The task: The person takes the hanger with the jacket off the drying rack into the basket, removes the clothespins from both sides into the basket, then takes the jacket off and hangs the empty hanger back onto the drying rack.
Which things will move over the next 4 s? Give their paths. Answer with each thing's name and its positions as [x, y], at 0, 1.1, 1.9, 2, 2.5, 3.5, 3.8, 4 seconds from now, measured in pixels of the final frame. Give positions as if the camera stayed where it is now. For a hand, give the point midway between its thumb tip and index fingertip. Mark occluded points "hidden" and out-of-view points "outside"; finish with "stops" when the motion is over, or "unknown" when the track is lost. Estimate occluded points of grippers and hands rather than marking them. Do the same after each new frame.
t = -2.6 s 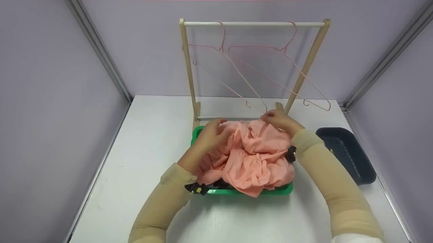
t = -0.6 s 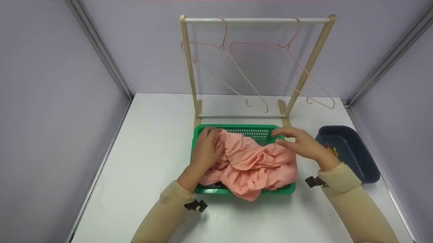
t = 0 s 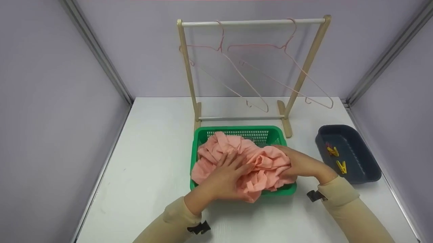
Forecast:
pink jacket: [244, 164] [240, 156] stops
left hand: [252, 180] [237, 156] [233, 155] [231, 156] [213, 148] [199, 154] unknown
right hand: [270, 163] [256, 151] [261, 147] [264, 146] [279, 144] [279, 148] [277, 147] [275, 147]

